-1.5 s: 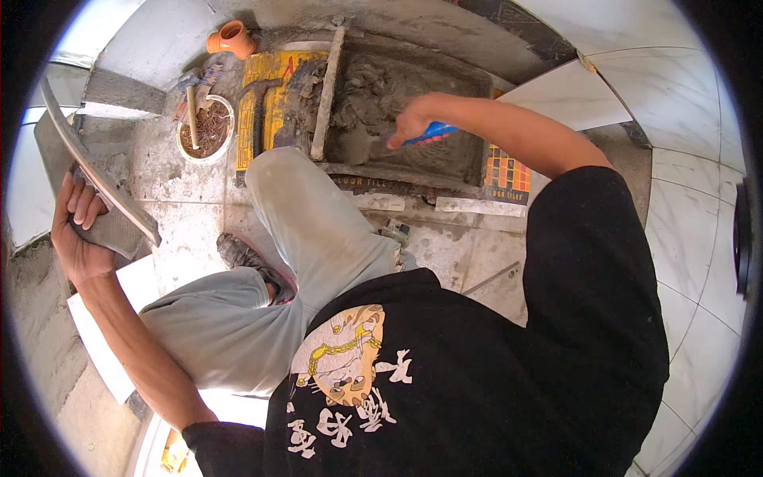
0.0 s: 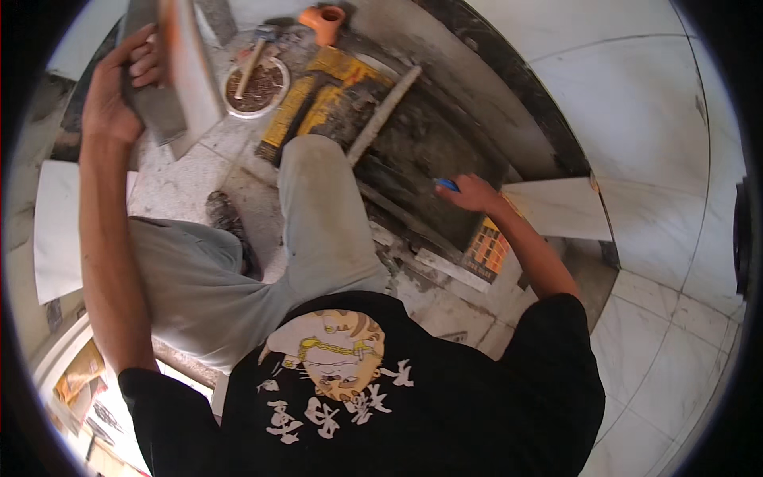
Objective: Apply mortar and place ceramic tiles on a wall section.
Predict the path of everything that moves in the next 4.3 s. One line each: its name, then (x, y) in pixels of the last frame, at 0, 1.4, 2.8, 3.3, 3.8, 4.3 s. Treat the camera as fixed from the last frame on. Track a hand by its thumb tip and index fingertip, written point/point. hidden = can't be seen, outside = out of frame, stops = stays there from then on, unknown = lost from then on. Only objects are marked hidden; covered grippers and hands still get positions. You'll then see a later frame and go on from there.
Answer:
blue-handled trowel: (436, 182) (442, 200) (430, 195) (479, 213) (467, 196) (438, 183)
flat grey mortar board: (176, 69) (209, 73) (215, 29) (159, 30) (139, 46) (143, 40)
left hand: (149, 30)/(145, 40) (185, 11)/(172, 28) (197, 18)/(199, 25) (140, 21)/(146, 24) (117, 41)/(118, 41) (91, 73)/(120, 51)
right hand: (440, 192)/(454, 192) (438, 194)/(443, 219) (426, 198)/(424, 221) (462, 222)/(463, 233) (459, 202)/(459, 211) (425, 201)/(430, 199)

